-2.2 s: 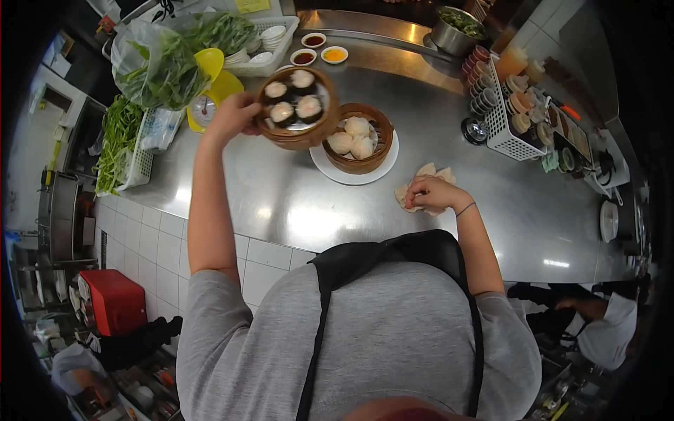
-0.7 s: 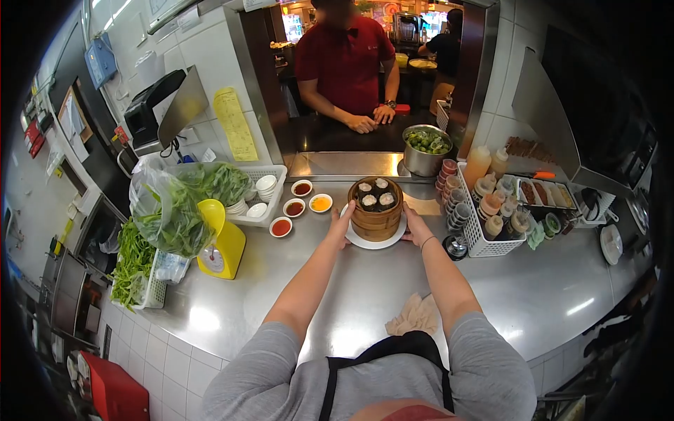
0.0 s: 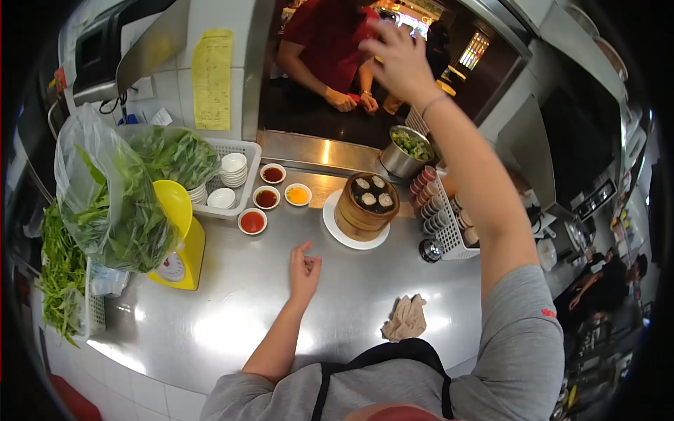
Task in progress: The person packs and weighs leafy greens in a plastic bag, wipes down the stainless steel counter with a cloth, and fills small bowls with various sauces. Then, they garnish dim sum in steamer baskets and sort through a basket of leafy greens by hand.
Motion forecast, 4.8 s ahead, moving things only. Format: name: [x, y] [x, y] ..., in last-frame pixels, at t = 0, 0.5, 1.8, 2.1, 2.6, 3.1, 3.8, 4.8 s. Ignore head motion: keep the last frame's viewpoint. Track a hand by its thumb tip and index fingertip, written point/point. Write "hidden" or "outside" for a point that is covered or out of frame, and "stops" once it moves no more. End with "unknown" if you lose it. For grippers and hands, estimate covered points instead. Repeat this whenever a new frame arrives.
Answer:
beige wiping cloth: [405, 318] [405, 318] [415, 298] [377, 321] [442, 279] [443, 283] stops
white paper order ticket: hidden hidden [347, 327] [355, 320] [351, 324] [407, 298] [456, 297] [448, 303]
left hand: [318, 259]/[311, 245] [316, 260]/[311, 247] [346, 329]/[330, 299] [351, 329]/[344, 297] [349, 333]/[337, 302] [401, 308]/[387, 272] [432, 314]/[427, 309] [410, 313]/[410, 315]
right hand: [372, 62]/[369, 47] outside [429, 309]/[426, 297] [390, 336]/[379, 330] [447, 290]/[446, 280] [441, 287]/[450, 272] [464, 299]/[478, 274] [454, 302]/[471, 271]

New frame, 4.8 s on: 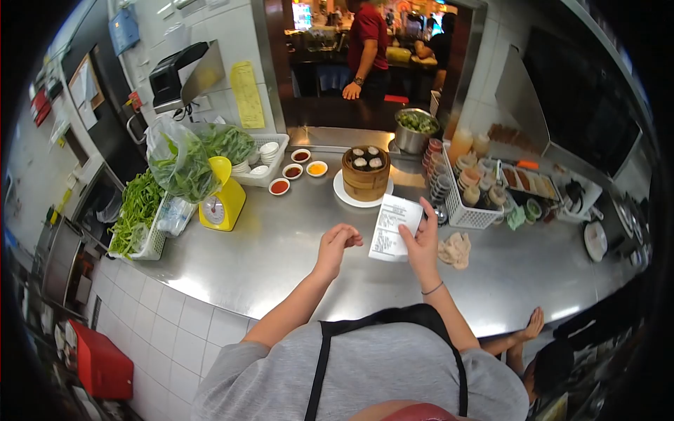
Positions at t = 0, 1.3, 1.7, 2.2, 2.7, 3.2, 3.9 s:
left hand: [355, 232]/[358, 237] [208, 108]/[212, 100] [199, 128]/[203, 120] [206, 122]/[204, 123] [227, 100]/[222, 93] [263, 228]/[278, 214] [347, 273]/[351, 256]
right hand: [400, 228]/[420, 200] [346, 238]/[351, 232] [345, 235]/[350, 229] [349, 239]/[355, 235] [341, 280]/[346, 274] [436, 318]/[440, 318] [459, 315]/[460, 318]

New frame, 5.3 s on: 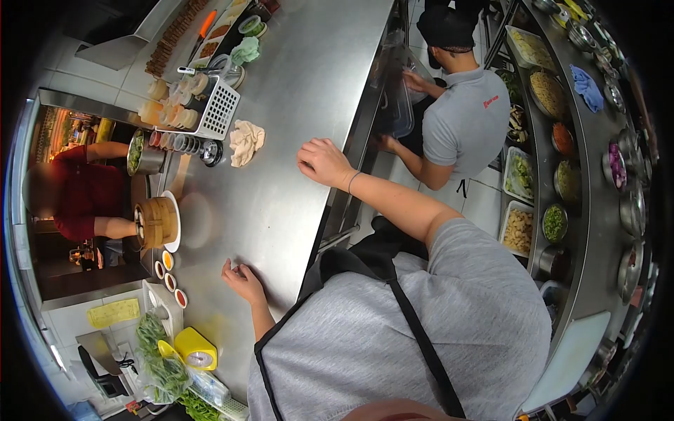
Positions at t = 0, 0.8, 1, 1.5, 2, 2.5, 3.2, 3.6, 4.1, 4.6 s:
right hand: [304, 164]/[307, 163] [304, 171]/[308, 168] [303, 172]/[307, 169] [303, 174]/[307, 170] [304, 174]/[307, 170] [305, 175]/[311, 172] [308, 174]/[314, 171] [326, 115]/[325, 102] [330, 81]/[326, 78] [293, 151]/[294, 150]

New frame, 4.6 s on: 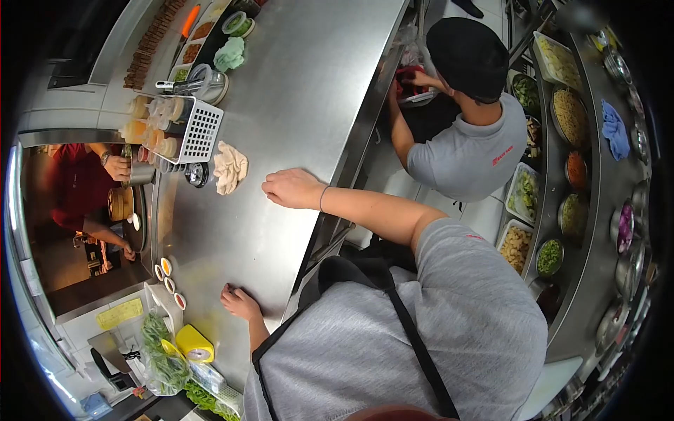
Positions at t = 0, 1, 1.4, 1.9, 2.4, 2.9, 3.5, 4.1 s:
beige wiping cloth: [230, 167] [230, 167] [230, 167] [214, 185] [238, 112] [243, 117] stops
left hand: [235, 291]/[227, 286] [235, 290]/[226, 286] [232, 294]/[223, 289] [232, 296]/[223, 293] [232, 297]/[222, 294] [236, 310]/[222, 307] [244, 351]/[237, 346] [243, 343]/[238, 339]
right hand: [273, 195]/[275, 193] [271, 193]/[274, 192] [261, 199]/[258, 193] [217, 195]/[205, 192] [241, 127]/[232, 115] [246, 205]/[231, 181] [249, 287]/[244, 275] [220, 153]/[217, 131]

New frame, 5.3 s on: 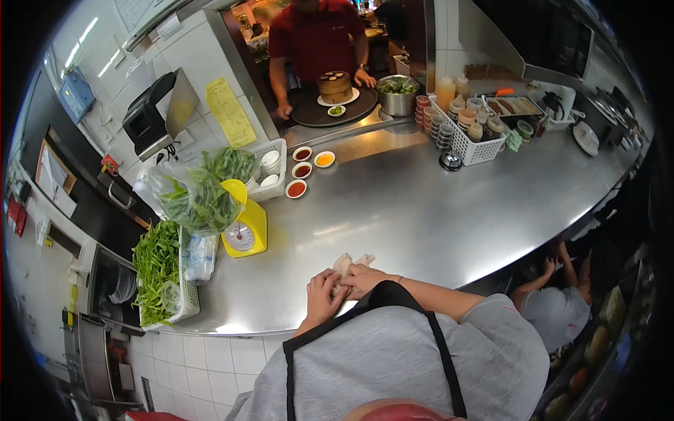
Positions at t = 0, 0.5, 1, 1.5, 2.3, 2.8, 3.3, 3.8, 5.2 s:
beige wiping cloth: [351, 272] [305, 286] [307, 290] [319, 276] [322, 293] [312, 288] hidden hidden [318, 240]
left hand: [346, 289]/[338, 274] [305, 311]/[299, 299] [293, 302]/[287, 287] [324, 289]/[310, 255] [313, 305]/[310, 282] [311, 315]/[282, 277] [323, 301]/[325, 279] [323, 297]/[325, 277] [312, 280]/[296, 258]
right hand: [350, 300]/[343, 285] [302, 313]/[298, 303] [310, 286]/[314, 278] [315, 278]/[315, 255] [326, 295]/[313, 283] [310, 312]/[292, 295] [312, 300]/[306, 285] [313, 293]/[308, 282] [311, 251]/[308, 238]

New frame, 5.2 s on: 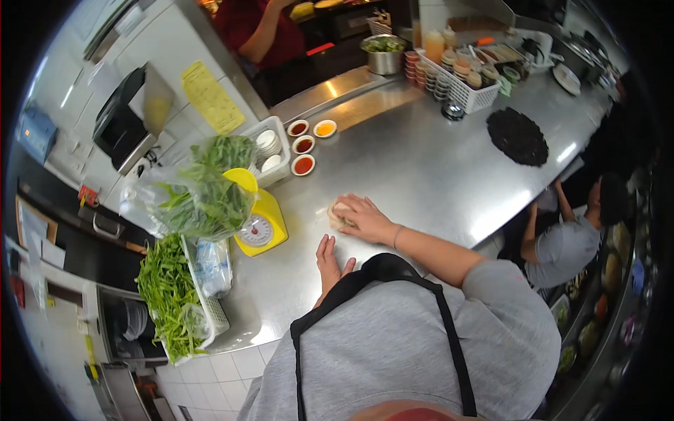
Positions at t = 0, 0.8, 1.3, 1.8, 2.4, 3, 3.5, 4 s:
beige wiping cloth: [341, 214] [461, 125] [456, 138] [309, 330] [301, 232] stops
clear plastic glove: [194, 319] [194, 319] [194, 319] [194, 319] [196, 323] [184, 287] [181, 294] [188, 292]
left hand: [352, 257]/[330, 237] [348, 252]/[329, 238] [341, 252]/[325, 241] [279, 378]/[265, 374] [191, 350]/[191, 348] [175, 327]/[174, 324] [164, 319]/[158, 313] [172, 325]/[169, 324]
right hand: [346, 226]/[338, 213] [466, 126]/[465, 119] [454, 151]/[457, 139] [294, 348]/[284, 342] [193, 339]/[192, 336] [171, 303]/[162, 287] [169, 318]/[166, 313] [165, 293]/[159, 288]

